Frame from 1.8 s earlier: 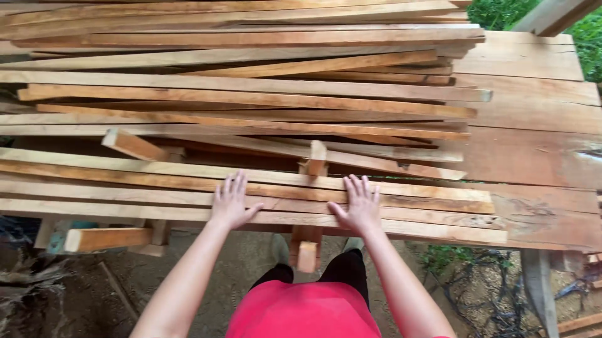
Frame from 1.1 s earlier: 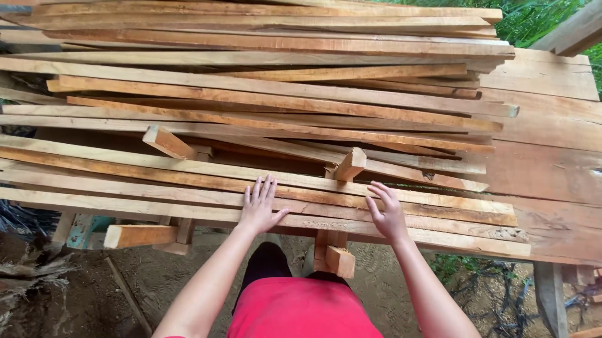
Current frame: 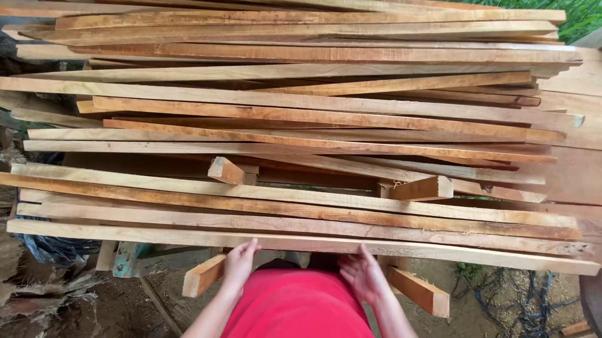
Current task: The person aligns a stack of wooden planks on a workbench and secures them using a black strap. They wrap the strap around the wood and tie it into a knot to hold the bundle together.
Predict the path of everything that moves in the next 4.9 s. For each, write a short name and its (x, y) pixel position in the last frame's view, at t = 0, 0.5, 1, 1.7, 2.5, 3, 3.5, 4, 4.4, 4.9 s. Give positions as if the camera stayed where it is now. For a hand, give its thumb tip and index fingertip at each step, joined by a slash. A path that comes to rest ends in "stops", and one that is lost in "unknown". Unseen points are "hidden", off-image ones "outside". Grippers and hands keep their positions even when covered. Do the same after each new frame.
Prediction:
bundle of long wooden planks: (301, 222) (300, 227) (301, 224) (298, 226) (286, 219) (291, 220) (307, 214) (300, 218) stops
left hand: (253, 241)/(260, 246) (248, 249)/(252, 249) (254, 238)/(255, 247) (248, 223)/(253, 231) (244, 239)/(260, 235) (266, 240)/(280, 232) (275, 207)/(281, 224) (305, 232)/(315, 232) (307, 233)/(317, 233) (292, 232)/(302, 231)
right hand: (366, 244)/(357, 252) (372, 239)/(353, 242) (363, 238)/(354, 242) (344, 239)/(325, 255) (286, 197)/(312, 208) (317, 198)/(336, 191) (324, 193)/(341, 204) (332, 199)/(353, 206) (335, 202)/(357, 210) (336, 200)/(351, 193)

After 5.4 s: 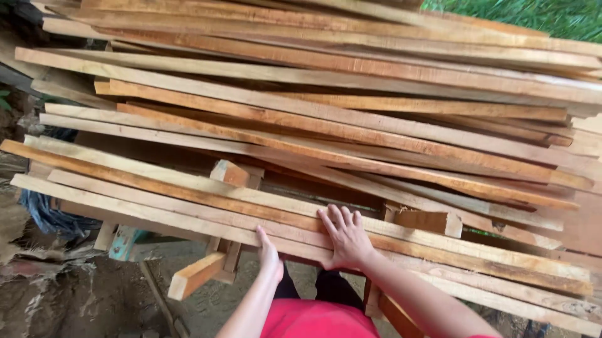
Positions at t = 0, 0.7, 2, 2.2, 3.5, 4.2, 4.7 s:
bundle of long wooden planks: (295, 229) (302, 225) (292, 222) (275, 221) (250, 209) (294, 222) (288, 223)
left hand: (257, 219)/(266, 233) (265, 239)/(284, 230) (234, 277)/(243, 274) (159, 260)/(173, 258) (151, 199)/(172, 210) (242, 218)/(263, 220) (236, 214)/(256, 224)
right hand: (326, 267)/(322, 209) (337, 268)/(341, 213) (313, 206)/(318, 198) (238, 218)/(234, 211) (193, 196)/(194, 179) (260, 208)/(290, 200) (281, 193)/(295, 193)

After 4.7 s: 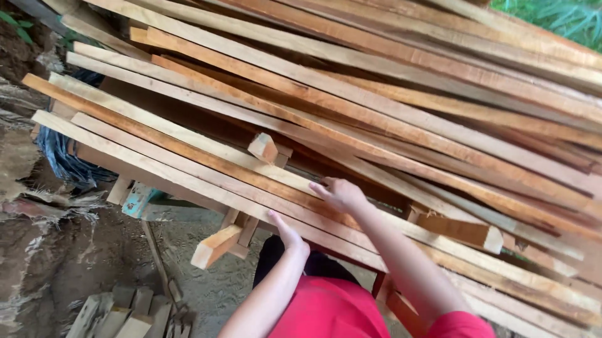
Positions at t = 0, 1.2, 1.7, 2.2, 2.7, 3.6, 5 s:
bundle of long wooden planks: (320, 217) (312, 211) (313, 214) (316, 211) (318, 210) (286, 201) (306, 204)
left hand: (268, 204)/(281, 214) (293, 289)/(299, 273) (208, 202)/(204, 160) (206, 202)/(204, 159) (194, 186)/(195, 153) (60, 134)/(64, 127) (50, 139)/(32, 123)
right hand: (314, 186)/(324, 186) (337, 256)/(342, 201) (240, 217)/(270, 177) (245, 215)/(274, 178) (229, 197)/(250, 171) (117, 164)/(130, 127) (88, 189)/(89, 189)

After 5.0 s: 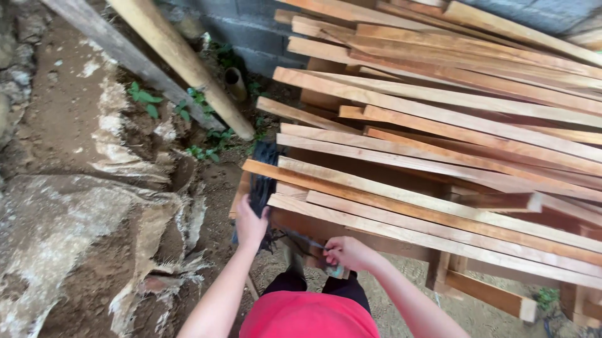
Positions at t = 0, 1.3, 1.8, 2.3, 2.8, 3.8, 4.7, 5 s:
black strap: (306, 241) (432, 222) (425, 222) (429, 220) (410, 212) (442, 226) (467, 219) (457, 210)
left hand: (267, 209)/(248, 196) (381, 238)/(391, 228) (397, 244)/(405, 236) (401, 243)/(400, 238) (394, 241)/(391, 240) (454, 259)/(449, 253) (477, 228)/(471, 231) (456, 216)/(458, 216)
right hand: (332, 253)/(326, 253) (415, 179)/(411, 187) (413, 180)/(416, 187) (449, 213)/(439, 191) (419, 184)/(411, 183) (443, 197)/(437, 196) (462, 205)/(464, 219) (497, 181)/(459, 175)

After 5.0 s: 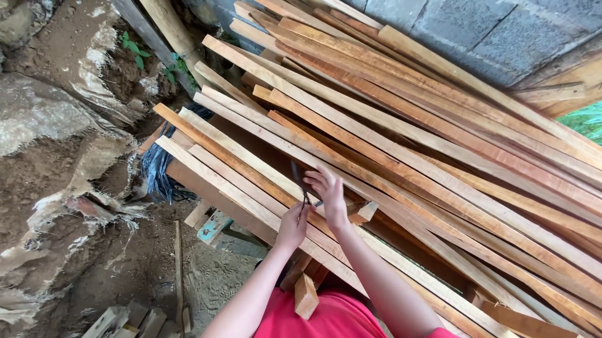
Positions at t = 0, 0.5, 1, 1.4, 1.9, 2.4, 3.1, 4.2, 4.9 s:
black strap: (305, 198) (302, 198) (313, 194) (306, 218) (313, 206) (312, 208) (310, 205) (310, 204) (304, 224)
left hand: (308, 208)/(315, 211) (302, 209)/(312, 209) (320, 195)/(321, 192) (321, 192)/(319, 193) (306, 199)/(303, 204) (313, 194)/(314, 196) (316, 194)/(315, 195) (316, 193)/(316, 193) (324, 197)/(316, 207)
right hand: (341, 178)/(317, 165) (320, 197)/(314, 197) (311, 210)/(311, 208) (316, 199)/(316, 206) (325, 185)/(319, 191) (327, 185)/(320, 191) (321, 188)/(326, 189) (318, 200)/(319, 198) (331, 187)/(322, 193)

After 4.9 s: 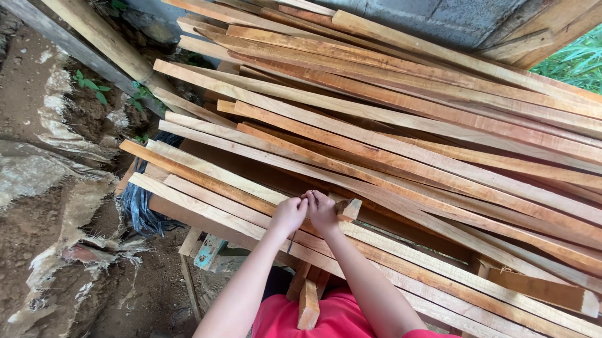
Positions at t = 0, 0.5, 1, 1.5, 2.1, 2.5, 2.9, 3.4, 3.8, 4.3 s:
black strap: (293, 235) (301, 210) (302, 206) (303, 206) (301, 212) (304, 220) (304, 217) (303, 212) (306, 205) (303, 205)
left hand: (307, 202)/(302, 214) (299, 216)/(298, 230) (300, 210)/(299, 219) (300, 210)/(299, 223) (302, 216)/(302, 232) (305, 225)/(308, 232) (308, 220)/(309, 234) (304, 218)/(305, 233) (300, 210)/(302, 223) (300, 204)/(304, 214)
right hand: (311, 192)/(303, 200) (306, 187)/(305, 198) (307, 187)/(301, 197) (307, 185)/(309, 191) (306, 184)/(300, 196) (302, 208)/(313, 211) (304, 206)/(303, 206) (311, 182)/(305, 194) (305, 194)/(307, 195) (309, 197)/(310, 198)

